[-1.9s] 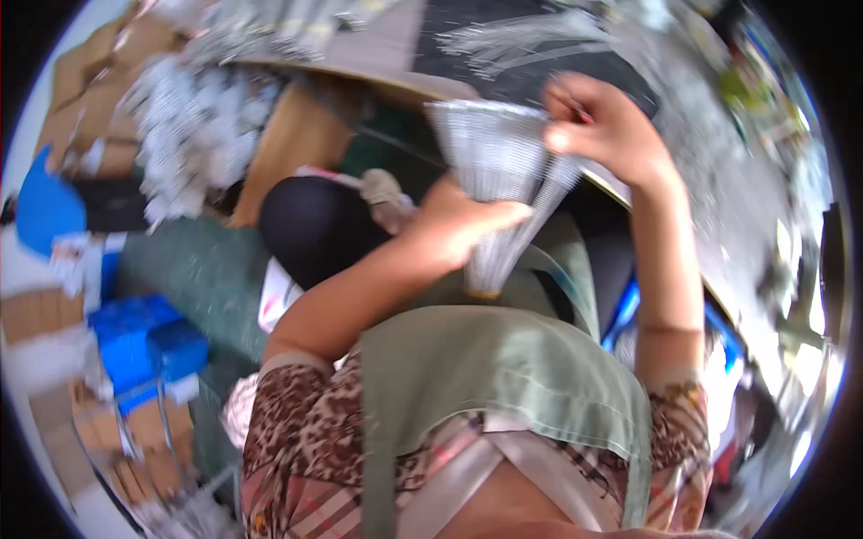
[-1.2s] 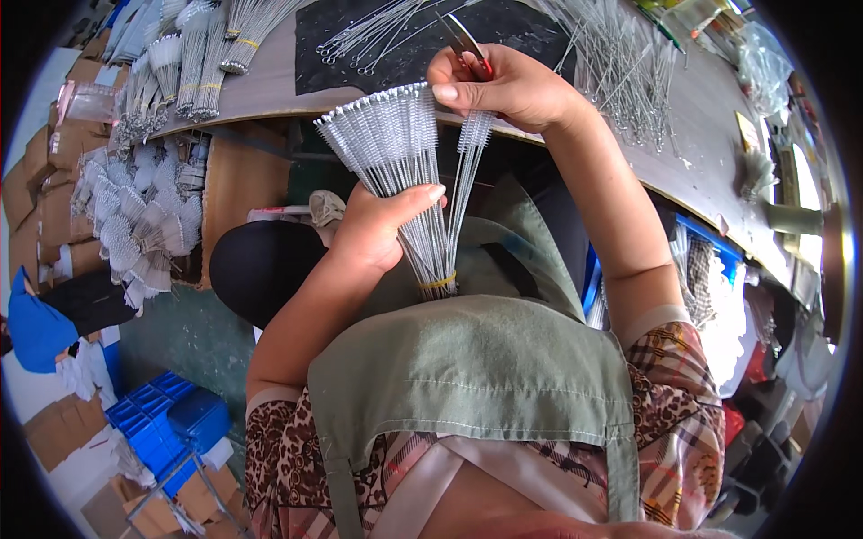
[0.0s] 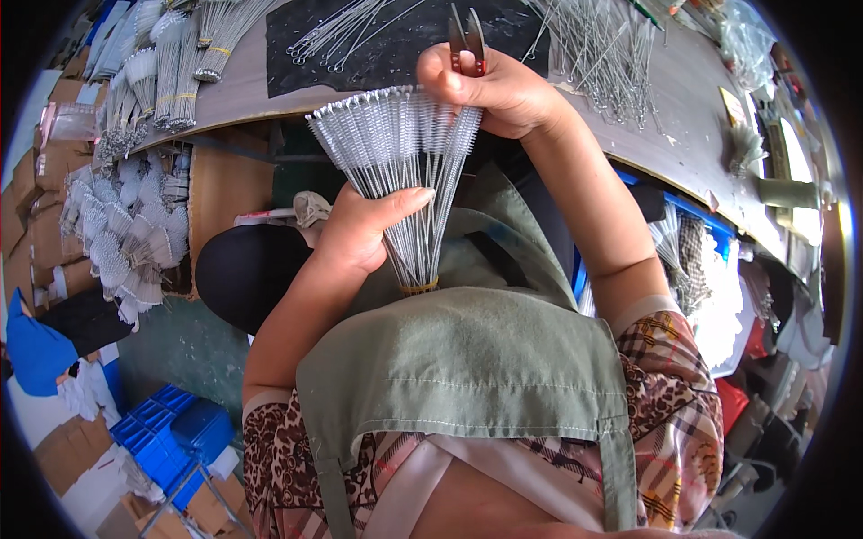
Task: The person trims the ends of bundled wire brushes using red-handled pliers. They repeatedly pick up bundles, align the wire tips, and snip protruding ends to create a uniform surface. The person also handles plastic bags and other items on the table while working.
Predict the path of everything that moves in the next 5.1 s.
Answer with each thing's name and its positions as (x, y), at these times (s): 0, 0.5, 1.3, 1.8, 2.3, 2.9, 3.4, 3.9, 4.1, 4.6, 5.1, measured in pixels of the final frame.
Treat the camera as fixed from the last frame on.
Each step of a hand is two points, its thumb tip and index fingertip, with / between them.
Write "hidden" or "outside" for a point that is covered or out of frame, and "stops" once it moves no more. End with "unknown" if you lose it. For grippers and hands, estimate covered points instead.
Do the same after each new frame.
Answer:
red-handled snips: (467, 47) (476, 51) (464, 51) (480, 57) (446, 60) (409, 67) (413, 67) (406, 67) (416, 67) stops
left hand: (422, 192)/(422, 165) (416, 193)/(421, 178) (413, 200)/(420, 171) (414, 198)/(419, 181) (427, 203)/(427, 176) (406, 207)/(411, 189) (402, 207)/(405, 182) (403, 207)/(404, 183) (408, 205)/(409, 188) (419, 196)/(422, 184) (419, 201)/(421, 187)
right hand: (448, 87)/(436, 93) (444, 89)/(439, 98) (437, 84)/(445, 100) (449, 96)/(442, 100) (336, 33)/(368, 47) (397, 117)/(407, 107) (407, 124)/(400, 104) (399, 122)/(407, 112) (408, 123)/(412, 109) (410, 110)/(426, 93) (402, 107)/(417, 96)

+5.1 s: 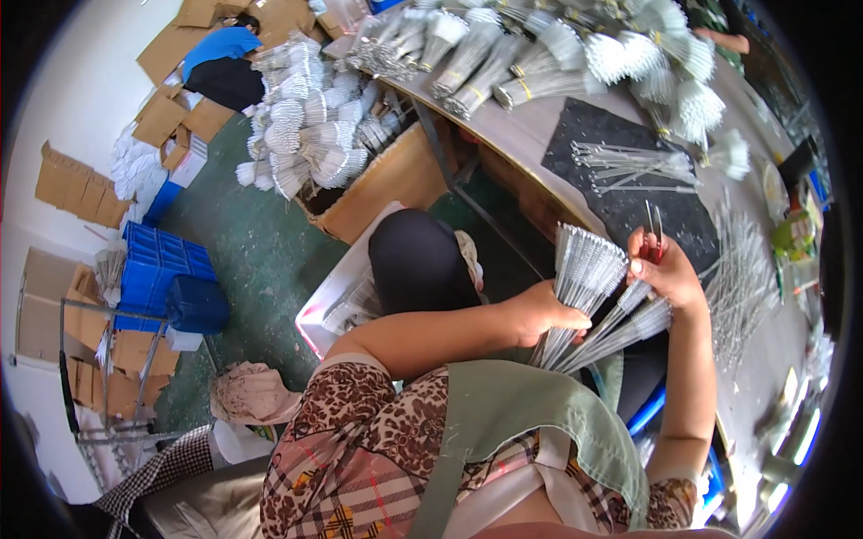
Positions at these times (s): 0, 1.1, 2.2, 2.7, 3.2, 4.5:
red-handled snips: (654, 240) (641, 234) (639, 237) (633, 231) (642, 214) (621, 230)
left hand: (585, 319)/(590, 311) (571, 310)/(577, 299) (578, 303)/(580, 299) (582, 308)/(591, 298) (595, 300)/(605, 285) (575, 315)/(583, 302)
right hand: (628, 258)/(635, 256) (620, 269)/(619, 258) (621, 277)/(628, 262) (613, 276)/(626, 254) (619, 258)/(635, 238) (604, 263)/(608, 250)

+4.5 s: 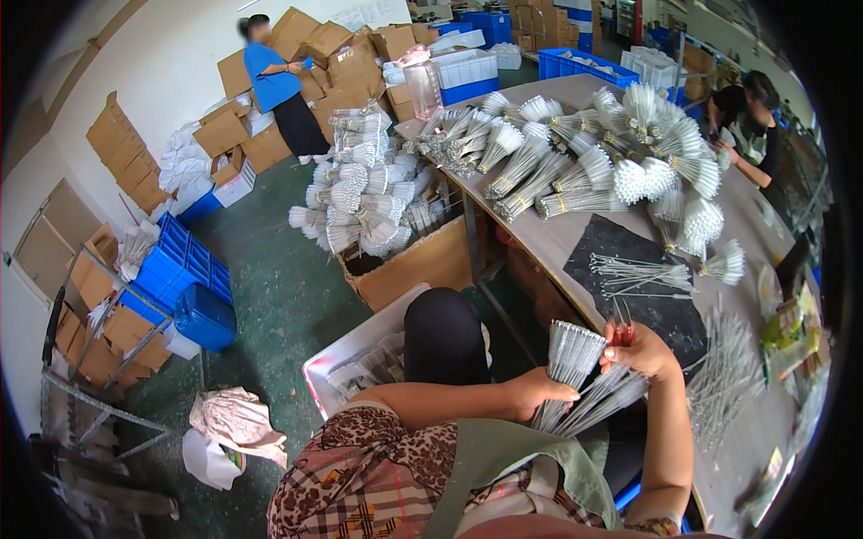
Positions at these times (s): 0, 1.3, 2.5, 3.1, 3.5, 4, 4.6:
bundle of white wire brushes: (573, 379) (573, 376) (578, 384) (581, 396) stops
red-handled snips: (623, 327) (616, 322) (628, 331) (637, 334) (638, 333) (638, 339) (641, 344)
right hand: (605, 353)/(610, 344) (602, 355)/(605, 335) (613, 359)/(616, 342) (610, 361)/(619, 352) (610, 360)/(621, 355) (613, 362)/(618, 359) (620, 364)/(617, 359)

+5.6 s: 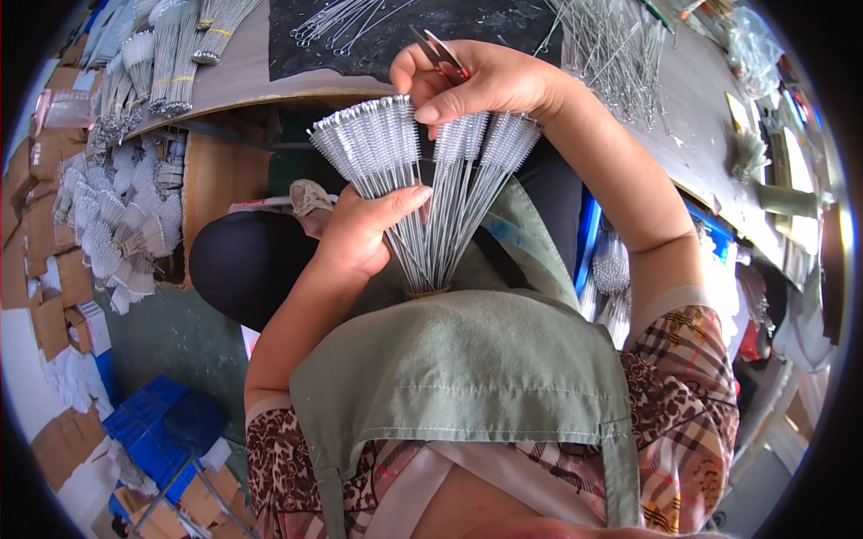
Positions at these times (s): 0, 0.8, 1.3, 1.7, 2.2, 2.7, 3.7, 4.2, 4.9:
bundle of white wire brushes: (421, 189) (421, 176) (420, 174) (421, 177) (427, 175) (429, 176) (427, 174) (423, 172) (415, 183)
red-handled snips: (444, 61) (453, 53) (457, 56) (461, 61) (464, 61) (472, 61) (473, 64) (457, 64) (435, 65)
left hand: (419, 189)/(424, 174) (422, 177)/(429, 158) (424, 175)/(431, 154) (423, 183)/(429, 159) (416, 177)/(425, 148) (421, 180)/(430, 160) (420, 182)/(426, 162) (432, 184)/(442, 159) (417, 185)/(420, 167)
right hand: (425, 127)/(422, 112) (435, 111)/(425, 99) (437, 106)/(429, 96) (443, 114)/(433, 102) (436, 113)/(417, 89) (450, 110)/(423, 86) (447, 110)/(431, 100) outside/(432, 28) (420, 110)/(424, 104)

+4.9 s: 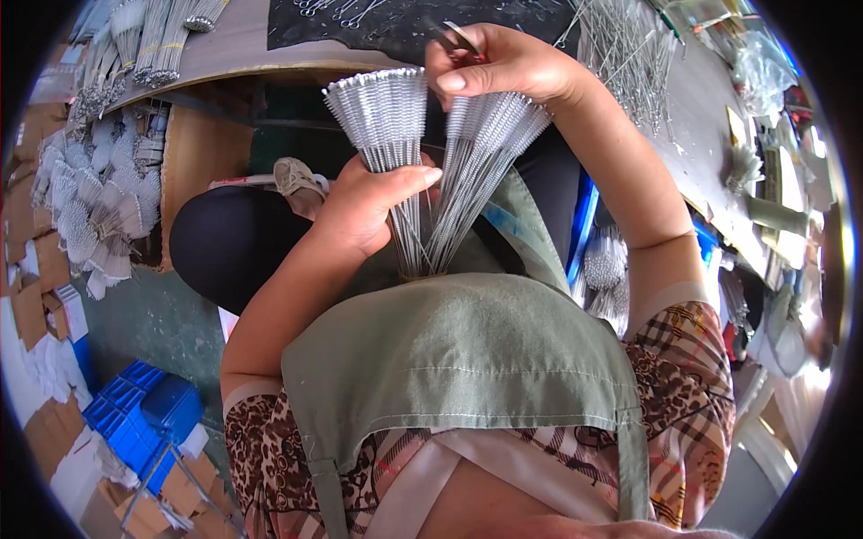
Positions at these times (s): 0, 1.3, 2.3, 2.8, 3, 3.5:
red-handled snips: (458, 46) (476, 43) (473, 44) (480, 45) (473, 42) (458, 16)
right hand: (439, 91)/(441, 86) (467, 101)/(450, 88) (439, 91)/(445, 85) (450, 87)/(448, 93) (437, 69)/(442, 75) (420, 65)/(428, 64)

